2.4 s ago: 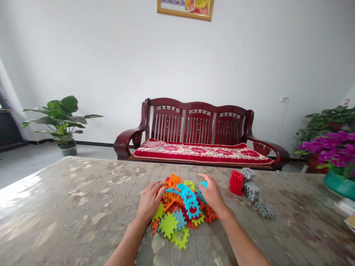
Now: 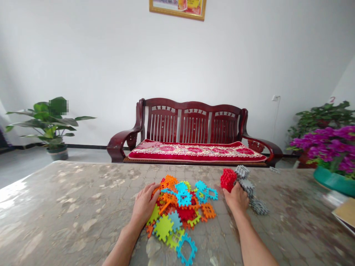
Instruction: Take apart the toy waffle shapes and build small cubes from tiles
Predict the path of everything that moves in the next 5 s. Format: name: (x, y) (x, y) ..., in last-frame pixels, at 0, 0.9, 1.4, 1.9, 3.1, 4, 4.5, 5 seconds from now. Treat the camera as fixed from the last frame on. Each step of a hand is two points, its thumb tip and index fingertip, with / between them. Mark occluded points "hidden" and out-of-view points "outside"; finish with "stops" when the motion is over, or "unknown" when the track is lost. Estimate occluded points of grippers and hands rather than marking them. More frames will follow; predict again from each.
stack of red waffle tiles: (229, 180) (229, 179) (228, 179) (223, 180) (185, 192) (184, 190) stops
left hand: (158, 191)/(160, 186) (158, 190)/(161, 186) (157, 190)/(160, 186) (157, 190)/(160, 186) (174, 205)/(178, 189) (151, 187)/(152, 184) (148, 186)/(146, 182) (152, 187)/(155, 181)
right hand: (226, 188)/(236, 184) (222, 185)/(234, 182) (224, 185)/(233, 185) (220, 187)/(227, 181) (198, 194)/(194, 182) (205, 186)/(202, 182) (210, 183)/(206, 182) (219, 183)/(214, 182)

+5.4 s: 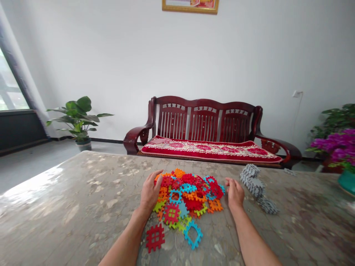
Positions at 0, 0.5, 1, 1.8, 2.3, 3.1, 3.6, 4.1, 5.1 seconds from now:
red window tile: (171, 214) (171, 214) (173, 212) (171, 207) (165, 183) (164, 186) (164, 186) (164, 186) hidden
pale blue solid tile: hidden hidden hidden hidden (168, 214) (170, 212) (171, 202) hidden hidden
pale blue solid tile: (183, 210) (183, 210) (183, 210) (183, 210) (183, 210) (183, 210) (183, 210) (181, 208) (168, 180)
left hand: (161, 176)/(163, 172) (161, 175)/(162, 181) (178, 226)/(179, 198) (172, 216)/(178, 201) (168, 190)/(170, 176) (166, 223)/(176, 202) (171, 209)/(174, 193) (179, 217)/(182, 199) (167, 201)/(168, 193)

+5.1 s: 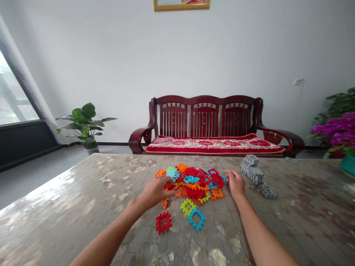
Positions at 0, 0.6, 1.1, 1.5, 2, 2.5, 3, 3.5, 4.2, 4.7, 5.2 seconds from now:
small stack of gray waffle tiles: (267, 191) (267, 191) (267, 191) (267, 191) (267, 191) (267, 191) (267, 190) (264, 190) (206, 173) (201, 174) (201, 176)
red window tile: (164, 222) (166, 218) (167, 203) (167, 193) (168, 183) stops
left hand: (172, 192)/(172, 185) (162, 227)/(167, 215) unknown
right hand: (229, 171)/(225, 172) (229, 171)/(225, 172) (229, 171)/(225, 172) (229, 171)/(224, 172) (229, 171)/(225, 172) (247, 176)/(246, 169) (262, 188)/(280, 185) (259, 189)/(269, 190) (204, 176)/(206, 168) (204, 174)/(208, 163) (236, 176)/(241, 170)

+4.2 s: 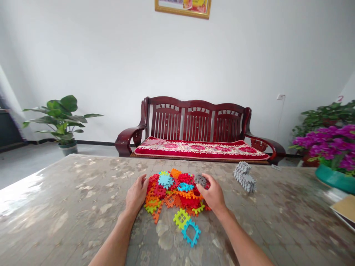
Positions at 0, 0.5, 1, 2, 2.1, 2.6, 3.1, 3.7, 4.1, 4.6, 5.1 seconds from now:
stack of gray waffle tiles: (247, 183) (247, 183) (247, 183) (247, 182) (247, 182) (242, 183) (209, 176) (190, 179) (187, 181) stops
left hand: (147, 179)/(146, 176) (148, 180)/(146, 176) (147, 180)/(146, 176) (147, 181)/(146, 177) (147, 181)/(146, 177) (147, 181)/(146, 177) (151, 178)/(151, 173) (171, 191)/(177, 181) (169, 187)/(173, 184) (143, 177)/(147, 175) (147, 179)/(148, 178)
right hand: (199, 184)/(201, 175) (199, 181)/(202, 170) (231, 184)/(235, 177) (243, 185)/(256, 182) (243, 185)/(254, 183) (237, 185)/(243, 186) (207, 181)/(210, 176) (196, 180)/(197, 170) (206, 177)/(207, 171) (211, 179)/(208, 177) (232, 179)/(233, 174)

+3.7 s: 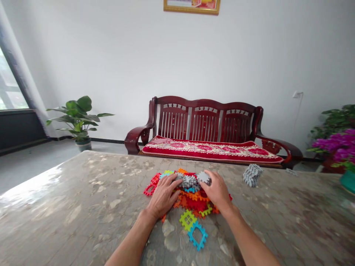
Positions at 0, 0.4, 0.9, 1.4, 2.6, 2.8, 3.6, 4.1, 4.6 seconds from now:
stack of gray waffle tiles: (252, 175) (252, 175) (252, 175) (252, 175) (253, 174) (252, 174) (244, 174) (228, 171) (198, 176)
left hand: (177, 191)/(183, 181) (175, 186)/(179, 183) (150, 175)/(154, 173) (153, 177)/(155, 176) (154, 179)/(156, 177) (153, 179)/(156, 177) (154, 178)/(156, 176) (159, 177)/(160, 172) (187, 196)/(190, 175)
right hand: (203, 181)/(204, 171) (213, 179)/(214, 172) (218, 181)/(215, 179) (241, 182)/(243, 177) (246, 181)/(262, 178) (247, 181)/(259, 179) (240, 182)/(248, 176) (226, 180)/(231, 170) (208, 185)/(206, 169)

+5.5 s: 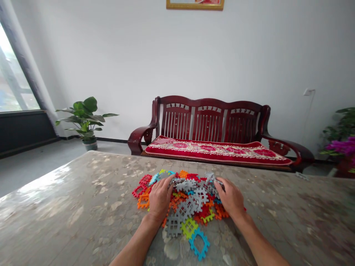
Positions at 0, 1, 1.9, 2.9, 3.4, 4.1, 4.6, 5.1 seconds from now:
stack of gray waffle tiles: (194, 197) (194, 201) (194, 201) (194, 201) (195, 197) (197, 196) (201, 183) (204, 177)
left hand: (173, 184)/(175, 176) (180, 194)/(183, 180) (182, 194)/(183, 180) (182, 194)/(183, 181) (185, 199)/(184, 180) (193, 221)/(195, 185) (205, 216)/(205, 182) (209, 201)/(211, 180)
right hand: (217, 182)/(216, 179) (247, 182)/(238, 183) (241, 183)/(235, 185) (227, 182)/(222, 184) (221, 179)/(218, 186) (201, 181)/(203, 185) (202, 187)/(199, 182) (208, 182)/(204, 176)

